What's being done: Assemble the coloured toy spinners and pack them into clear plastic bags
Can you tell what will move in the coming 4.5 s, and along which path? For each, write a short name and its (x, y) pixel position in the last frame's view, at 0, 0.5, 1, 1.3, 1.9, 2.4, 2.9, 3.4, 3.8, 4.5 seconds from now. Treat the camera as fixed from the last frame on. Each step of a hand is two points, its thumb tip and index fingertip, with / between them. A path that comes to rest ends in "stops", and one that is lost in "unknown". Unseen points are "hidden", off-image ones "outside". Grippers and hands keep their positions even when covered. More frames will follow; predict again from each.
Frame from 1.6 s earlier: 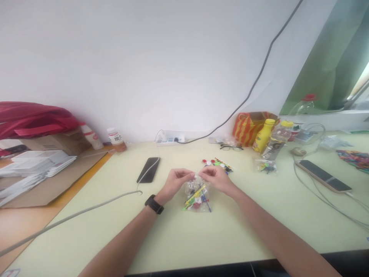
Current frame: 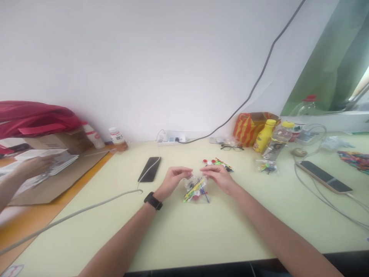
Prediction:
clear plastic bag of spinner parts: (196, 189) (195, 188) (196, 189) (195, 184) (196, 185) (196, 185) (196, 182) (194, 187) (197, 193) (199, 199)
left hand: (190, 173)/(193, 171) (192, 174)/(193, 168) (192, 174)/(191, 175) (189, 172)/(191, 171) (192, 174)/(192, 173) (191, 173)/(191, 175) (189, 172)/(191, 170) (193, 174)/(195, 172) (198, 181)/(198, 183) (196, 184)/(191, 186)
right hand: (203, 173)/(201, 171) (201, 173)/(199, 168) (201, 173)/(202, 173) (203, 172)/(201, 170) (202, 172)/(201, 174) (202, 171)/(203, 176) (205, 170)/(201, 169) (200, 174)/(200, 178) (198, 179)/(199, 182) (202, 186)/(208, 188)

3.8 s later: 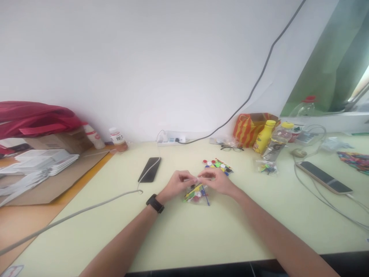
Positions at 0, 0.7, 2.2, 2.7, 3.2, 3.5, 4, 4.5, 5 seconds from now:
clear plastic bag of spinner parts: (197, 193) (199, 199) (286, 187) (291, 189) stops
blue spinner disc: hidden (207, 167) (207, 167) (207, 167) (202, 169) (199, 171) (194, 172) stops
black spinner disc: hidden hidden (212, 176) (212, 176) (208, 179) (207, 180) (204, 182) (201, 180) (199, 179)
green spinner disc: hidden hidden (216, 172) (216, 172) (211, 174) (209, 175) (205, 176) stops
red spinner disc: (205, 162) (205, 162) (205, 162) (205, 162) (200, 163) (197, 164) (190, 165) (187, 163) (187, 163)
left hand: (198, 181)/(198, 183) (197, 184)/(191, 187) (193, 173)/(192, 187) (194, 175)/(192, 187) (195, 176)/(192, 187) (192, 172)/(192, 181) (196, 182)/(198, 168) (206, 195)/(211, 181) (205, 193)/(210, 180)
right hand: (199, 180)/(199, 182) (202, 186)/(208, 188) (287, 200)/(282, 202) (254, 194)/(252, 191) (203, 175)/(203, 162) (195, 172)/(197, 162) (208, 180)/(207, 175) (214, 191)/(211, 182) (213, 192)/(210, 181)

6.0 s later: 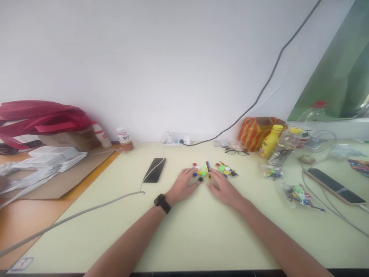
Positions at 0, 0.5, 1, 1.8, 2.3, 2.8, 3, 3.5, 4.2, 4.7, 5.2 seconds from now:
blue spinner disc: (195, 175) (195, 178) (192, 177) (199, 182) stops
blue spinner arrow: (208, 167) (208, 167) (208, 167) (210, 165) (212, 165) (201, 178) (200, 181) stops
yellow spinner disc: (199, 172) (199, 172) (200, 167) stops
left hand: (200, 183)/(201, 170) (197, 181)/(199, 175) (195, 180)/(197, 176) (201, 186)/(203, 183) (198, 179)/(198, 169) (200, 181)/(201, 181) (200, 183)/(201, 184) (202, 188)/(203, 187) (192, 171)/(194, 169) (187, 167)/(189, 170) (188, 168)/(190, 172)
right hand: (210, 184)/(207, 174) (209, 189)/(203, 181) (204, 184)/(201, 174) (210, 180)/(211, 172) (217, 168)/(214, 168) (209, 177)/(207, 178) (207, 181)/(206, 181) (206, 181)/(206, 182) (214, 169)/(218, 183) (217, 172)/(215, 174) (215, 178)/(213, 180)

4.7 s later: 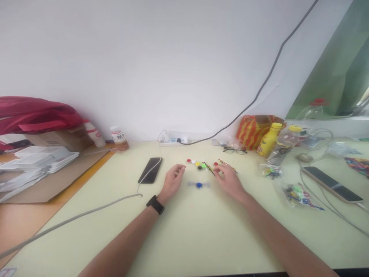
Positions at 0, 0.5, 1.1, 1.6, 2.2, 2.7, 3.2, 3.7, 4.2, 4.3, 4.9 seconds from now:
blue spinner disc: (199, 185) (199, 185) (199, 185) (199, 185) (199, 185) (199, 185) (199, 185) (199, 185) (200, 182) (201, 178) (206, 170)
blue spinner arrow: (199, 185) (199, 185) (199, 185) (199, 185) (199, 185) (199, 185) (199, 185) (199, 185) (200, 182) (201, 178) (206, 169)
black spinner disc: (199, 168) (199, 168) (199, 168) (199, 168) (196, 169) (186, 179) (186, 179) (187, 178) (187, 179) (187, 179) (196, 188)
black spinner arrow: (208, 167) (208, 167) (206, 165) (205, 168) (202, 171) (200, 170) (202, 180) (205, 191) (204, 181) (205, 178) (208, 174)
left hand: (185, 167)/(187, 170) (185, 168)/(188, 172) (186, 167)/(188, 171) (185, 167)/(188, 171) (184, 169)/(188, 170) (182, 176)/(188, 173) (186, 174)/(189, 174) (187, 175)/(189, 175) (187, 175)/(189, 175) (187, 175)/(190, 175) (191, 183)/(198, 179)
right hand: (215, 172)/(214, 174) (213, 178)/(211, 180) (213, 173)/(208, 171) (210, 176)/(206, 173) (206, 179)/(202, 175) (210, 171)/(206, 171) (210, 174)/(208, 174) (211, 184)/(207, 182) (212, 178)/(208, 180) (214, 176)/(209, 178) (217, 175)/(213, 175)

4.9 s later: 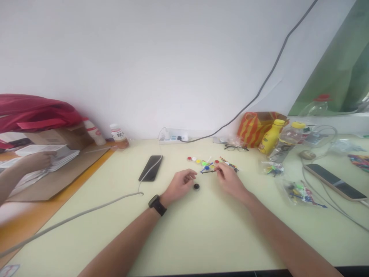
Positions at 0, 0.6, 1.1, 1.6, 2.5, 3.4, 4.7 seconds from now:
black spinner arrow: (209, 172) (197, 180) (198, 183) (198, 182) (198, 182) (199, 182) (201, 184)
left hand: (191, 181)/(198, 176) (200, 187)/(203, 178) (202, 188)/(204, 185) (200, 183)/(204, 185) (202, 185)/(204, 185) (203, 188)/(205, 186) (195, 172)/(196, 170)
right hand: (218, 172)/(214, 173) (206, 180)/(203, 181) (205, 182)/(203, 185) (206, 182)/(204, 185) (207, 185)/(206, 187) (207, 184)/(205, 186) (207, 177)/(206, 174)

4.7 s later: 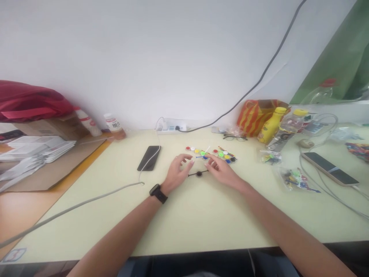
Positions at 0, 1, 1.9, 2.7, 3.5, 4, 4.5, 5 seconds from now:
green spinner disc: (202, 153) (202, 153) (202, 153) (202, 153) (202, 153) (202, 153) (201, 154) (188, 165)
green spinner arrow: hidden hidden hidden (209, 154) (210, 154) (208, 154) (205, 154) (200, 159)
right hand: (205, 166)/(204, 164) (212, 160)/(207, 157) (213, 158)/(211, 160) (213, 156)/(211, 158) (215, 155)/(213, 158) (215, 155)/(212, 157) (211, 158)/(210, 158) (206, 163)/(205, 164)

